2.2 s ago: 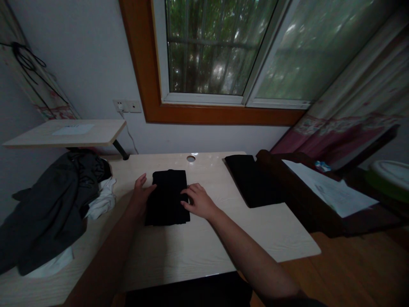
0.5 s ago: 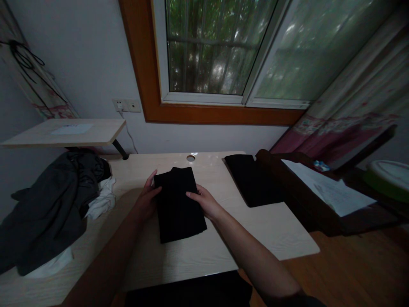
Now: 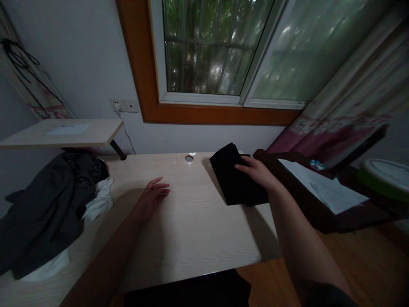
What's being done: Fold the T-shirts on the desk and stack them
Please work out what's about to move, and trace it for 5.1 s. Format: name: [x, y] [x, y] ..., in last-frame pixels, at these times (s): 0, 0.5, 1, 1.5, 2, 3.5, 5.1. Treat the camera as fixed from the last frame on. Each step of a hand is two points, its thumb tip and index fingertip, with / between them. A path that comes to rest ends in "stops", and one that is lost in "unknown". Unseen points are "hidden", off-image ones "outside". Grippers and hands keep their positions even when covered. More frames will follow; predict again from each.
folded black T-shirt: [236, 176] [244, 175] [249, 174] stops
gray T-shirt with black lettering: [44, 213] [44, 213] [44, 213] [44, 213] [44, 213] [44, 213] [97, 199]
left hand: [162, 188]/[161, 179] [163, 188]/[164, 182] [163, 188]/[165, 184] [163, 189]/[165, 185] [163, 189]/[166, 186] [150, 184]/[151, 181] [142, 190]/[141, 187]

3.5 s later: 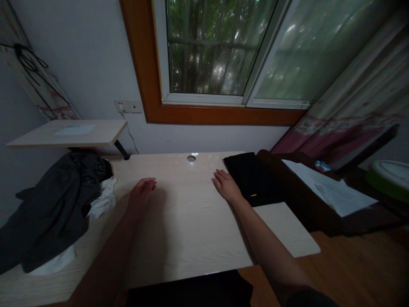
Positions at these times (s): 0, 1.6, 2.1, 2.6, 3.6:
gray T-shirt with black lettering: [51, 210] [102, 197] [178, 199] [186, 193] [190, 186]
left hand: [153, 183]/[154, 180] [145, 189]/[144, 186] [164, 184]/[166, 186] unknown
right hand: [214, 180]/[214, 174] [216, 180]/[214, 174] [203, 194]/[199, 180] [222, 176]/[214, 179] [209, 190]/[207, 175]

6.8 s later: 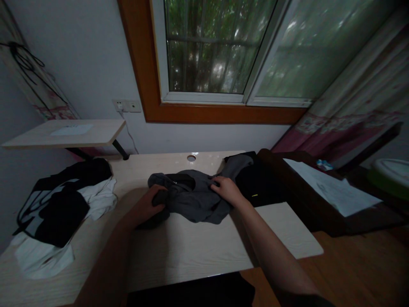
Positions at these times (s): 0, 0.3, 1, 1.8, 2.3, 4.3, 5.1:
gray T-shirt with black lettering: [193, 195] [195, 198] [187, 218] [178, 219] [184, 221] [182, 206] [181, 198]
left hand: [161, 206]/[166, 192] [158, 189]/[157, 177] [162, 187]/[158, 174] [176, 181]/[181, 172] [172, 213]/[175, 201] [159, 204]/[169, 203] [147, 174]/[148, 169]
right hand: [212, 185]/[210, 184] [209, 196]/[211, 199] [203, 194]/[200, 194] [184, 217]/[176, 215] [201, 180]/[189, 177] unknown

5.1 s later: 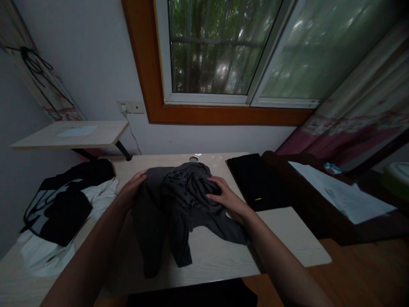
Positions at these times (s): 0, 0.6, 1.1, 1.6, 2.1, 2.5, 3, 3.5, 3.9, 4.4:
gray T-shirt with black lettering: [182, 200] [183, 205] [185, 200] [183, 195] [182, 195] [185, 193] [182, 186] [182, 184] [181, 182] [184, 205]
left hand: [149, 176]/[150, 171] [155, 201]/[150, 181] [144, 205]/[150, 187] [133, 170]/[135, 161] [169, 202]/[171, 200] [165, 205]/[168, 198] [154, 188]/[158, 183] [162, 197]/[164, 188] [165, 209]/[167, 203] [135, 200]/[137, 207]
right hand: [208, 195]/[208, 180] [227, 181]/[224, 178] [225, 182]/[223, 175] [204, 208]/[199, 198] [208, 196]/[203, 192] [227, 180]/[224, 175] [211, 193]/[209, 192] [207, 218]/[202, 201] [211, 195]/[210, 194] [229, 180]/[225, 183]

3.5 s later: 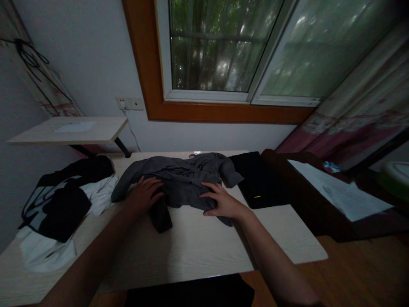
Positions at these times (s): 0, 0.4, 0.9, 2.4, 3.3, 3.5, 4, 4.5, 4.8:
gray T-shirt with black lettering: [182, 181] [181, 179] [184, 202] [180, 235] [180, 234] [180, 223] [180, 231] stops
left hand: [162, 194]/[164, 185] [165, 206]/[167, 200] [135, 196]/[137, 204] [154, 229]/[158, 231] [163, 188]/[167, 184] [142, 171]/[145, 164] [153, 184]/[154, 177] [151, 180]/[152, 179] [153, 184]/[152, 184]
right hand: [207, 214]/[201, 198] [211, 192]/[210, 191] [229, 177]/[225, 180] [211, 222]/[205, 218] [217, 170]/[214, 165] [225, 167]/[222, 162] [216, 181]/[211, 171] [214, 182]/[210, 176] [212, 183]/[209, 177]

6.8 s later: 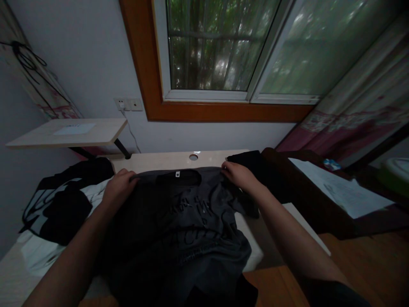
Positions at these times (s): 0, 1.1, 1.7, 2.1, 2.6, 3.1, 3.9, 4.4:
gray T-shirt with black lettering: [179, 235] [181, 224] stops
left hand: [137, 178]/[137, 179] [172, 194]/[174, 185] [153, 192]/[156, 183] [152, 192]/[156, 183] [153, 192]/[156, 183] [153, 192]/[156, 183] [155, 192]/[157, 181] [156, 183]/[154, 174]
right hand: [223, 172]/[222, 171] [228, 169]/[226, 168] [230, 187]/[231, 185] [251, 164]/[253, 162] [257, 169]/[262, 173] [252, 185]/[253, 186] [254, 159]/[252, 155] [205, 178]/[206, 172]

